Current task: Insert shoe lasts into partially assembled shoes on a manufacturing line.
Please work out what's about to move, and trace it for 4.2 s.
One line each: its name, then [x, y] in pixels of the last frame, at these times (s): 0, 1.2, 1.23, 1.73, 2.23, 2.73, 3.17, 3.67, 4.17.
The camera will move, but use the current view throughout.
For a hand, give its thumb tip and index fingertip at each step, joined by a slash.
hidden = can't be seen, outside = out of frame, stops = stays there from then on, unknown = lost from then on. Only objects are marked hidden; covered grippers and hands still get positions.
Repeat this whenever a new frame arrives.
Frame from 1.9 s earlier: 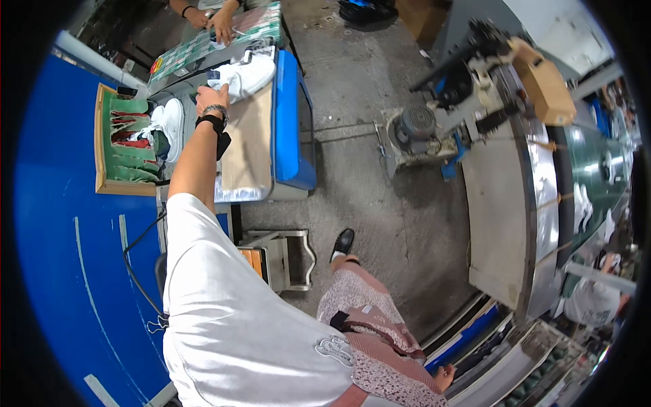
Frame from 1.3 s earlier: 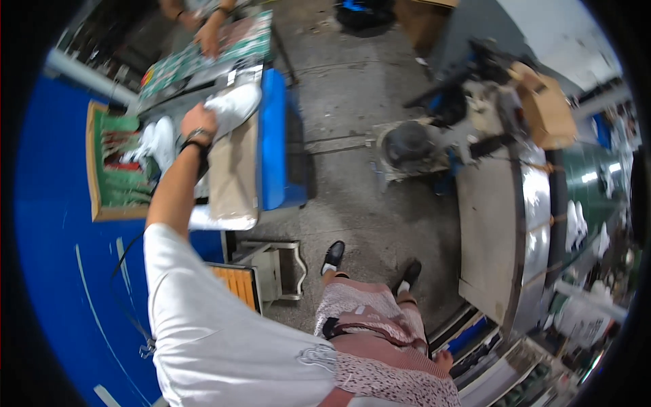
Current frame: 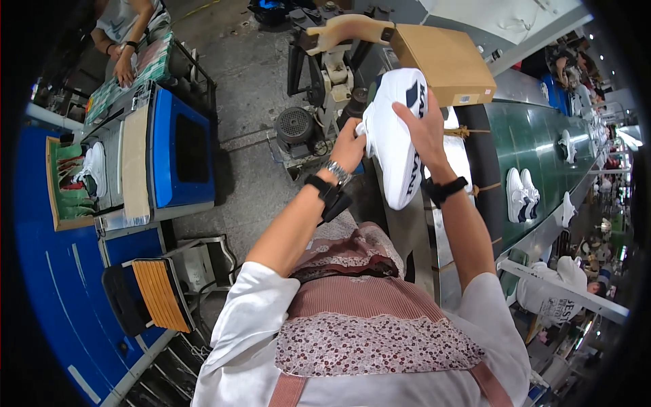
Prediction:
white sneaker with navy trim: [397, 137] [399, 121] [400, 121] [385, 164] [311, 205] [458, 155] [470, 177] [449, 159] [458, 156]
green shoe last: hidden hidden hidden hidden [415, 126] [473, 227] hidden hidden hidden
left hand: [367, 135]/[367, 129] [385, 122]/[410, 128] [386, 122]/[410, 128] [374, 176]/[386, 169] [298, 238]/[300, 203] [443, 174]/[435, 134] [458, 193]/[454, 151] [304, 230]/[284, 227] [229, 208]/[222, 208]
right hand: [397, 104]/[413, 89] [384, 100]/[412, 77] [385, 100]/[414, 77] [432, 144]/[425, 129] [426, 127]/[385, 124] [463, 222]/[474, 220] [500, 175]/[495, 170] [473, 180]/[477, 174] [368, 171]/[367, 159]

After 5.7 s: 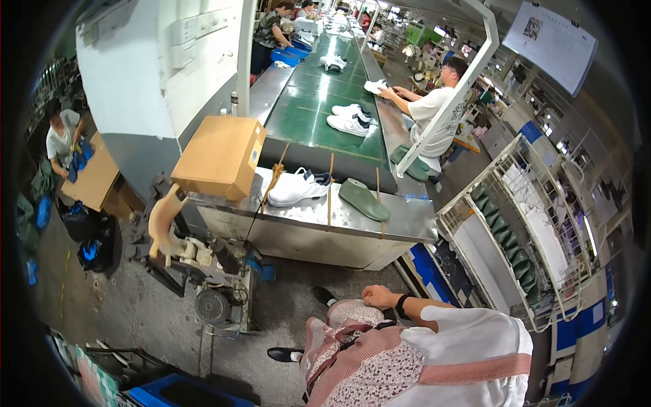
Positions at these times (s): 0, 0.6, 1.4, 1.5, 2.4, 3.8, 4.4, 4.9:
white sneaker with navy trim: [297, 187] [297, 187] [297, 187] [297, 187] [297, 187] [297, 187] [297, 187] [332, 147]
white sneaker with navy trim: hidden [336, 266] [241, 229] [242, 223] [227, 262] [313, 234] [308, 216] [346, 155]
green shoe last: hidden [296, 254] hidden hidden hidden [352, 160] [378, 179] [386, 167]
right hand: [364, 299]/[363, 295] [316, 229]/[300, 250] [215, 230]/[204, 190] [215, 233]/[201, 192] [223, 261]/[217, 217] [361, 177]/[347, 169] [370, 186]/[372, 175] [358, 142]/[358, 137]

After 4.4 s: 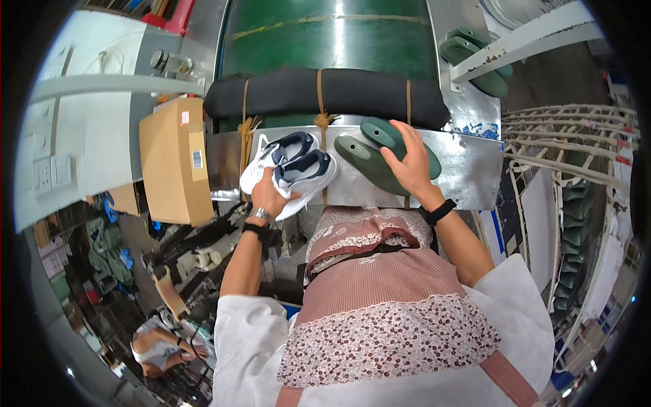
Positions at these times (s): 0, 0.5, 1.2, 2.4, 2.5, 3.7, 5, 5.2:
white sneaker with navy trim: [275, 156] [291, 101] [348, 65] [359, 9] stops
white sneaker with navy trim: [305, 178] [300, 155] [344, 108] [356, 42] stops
green shoe last: [366, 165] [366, 165] [366, 165] [415, 214] [419, 222] [550, 332] hidden hidden
green shoe last: [399, 146] [407, 147] [407, 147] [413, 201] [417, 210] [557, 323] hidden hidden
left hand: [299, 196]/[275, 170] [285, 175]/[282, 126] [328, 116]/[336, 75] [395, 177]/[388, 165] [397, 187]/[393, 170] [547, 329]/[560, 325] [318, 350]/[315, 348] [328, 340]/[323, 337]
right hand: [386, 149]/[394, 122] [323, 117]/[329, 93] [393, 125]/[405, 114] [383, 217]/[407, 210] [389, 228]/[410, 215] [548, 333]/[547, 332] [391, 346]/[383, 339] [339, 396]/[324, 391]

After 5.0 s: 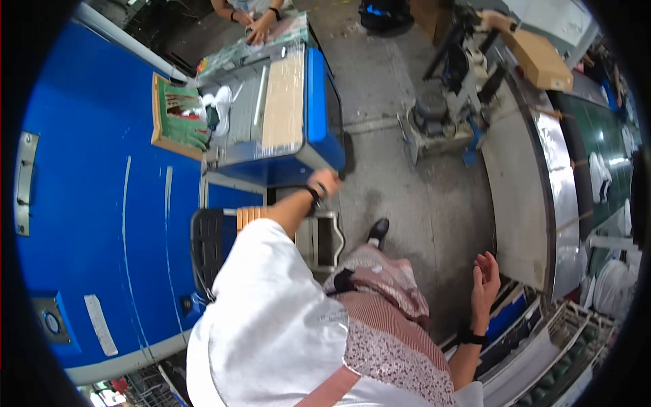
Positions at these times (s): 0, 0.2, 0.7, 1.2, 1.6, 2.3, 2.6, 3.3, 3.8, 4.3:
white sneaker with navy trim: hidden hidden hidden hidden hidden outside outside [272, 55] [288, 64] [559, 75]
green shoe last: hidden hidden hidden hidden hidden outside outside hidden hidden [533, 60]
left hand: [338, 185]/[333, 182] [363, 196]/[359, 189] [332, 227]/[324, 226] [361, 214]/[353, 217] [366, 205]/[356, 206] [378, 204]/[370, 203] [360, 193]/[352, 193] [248, 89]/[241, 97] [251, 94]/[244, 96] [503, 105]/[494, 101]
right hand: [479, 267]/[489, 251] [505, 205]/[515, 176] [604, 182]/[605, 164] [603, 141]/[600, 113] unknown

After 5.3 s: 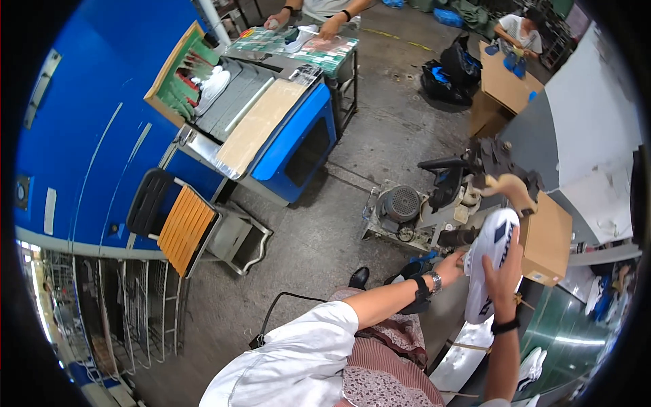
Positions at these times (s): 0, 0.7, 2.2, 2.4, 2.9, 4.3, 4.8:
white sneaker with navy trim: [490, 265] [490, 271] [494, 321] [503, 327] [496, 362] [497, 317] [497, 317]
green shoe last: hidden hidden [478, 370] [459, 375] [457, 380] stops
left hand: [464, 269]/[468, 255] [478, 255]/[491, 264] [462, 322]/[470, 295] [479, 328]/[485, 304] [461, 353]/[478, 330] [327, 288]/[317, 278] [298, 225]/[292, 221]
right hand: [490, 255]/[519, 224] [487, 263]/[522, 244] [474, 364]/[481, 357] [449, 375]/[460, 375] [495, 375]/[503, 363] [498, 308]/[506, 299] [424, 268]/[428, 257]

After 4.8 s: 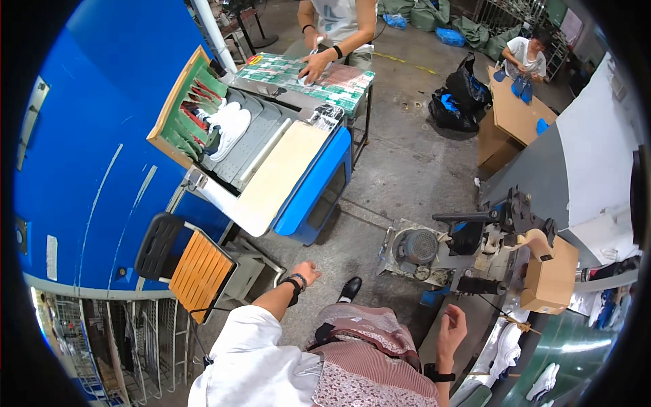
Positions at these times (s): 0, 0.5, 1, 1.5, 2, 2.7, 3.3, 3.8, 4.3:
white sneaker with navy trim: hidden hidden hidden hidden hidden hidden [292, 131] [292, 131] [281, 161]
left hand: [321, 275]/[313, 270] [316, 275]/[310, 270] [333, 268]/[328, 261] [324, 271]/[317, 264] [294, 268]/[290, 267] [329, 252]/[328, 249] [325, 241]/[320, 235] [355, 112]/[352, 112] [332, 173]/[328, 168]
right hand: [447, 317]/[451, 307] [432, 315]/[437, 308] [425, 324]/[430, 317] [426, 321]/[428, 313] [404, 297]/[408, 289] [413, 307]/[418, 300] [414, 315]/[417, 308] [419, 337]/[423, 331] [421, 340]/[425, 333]

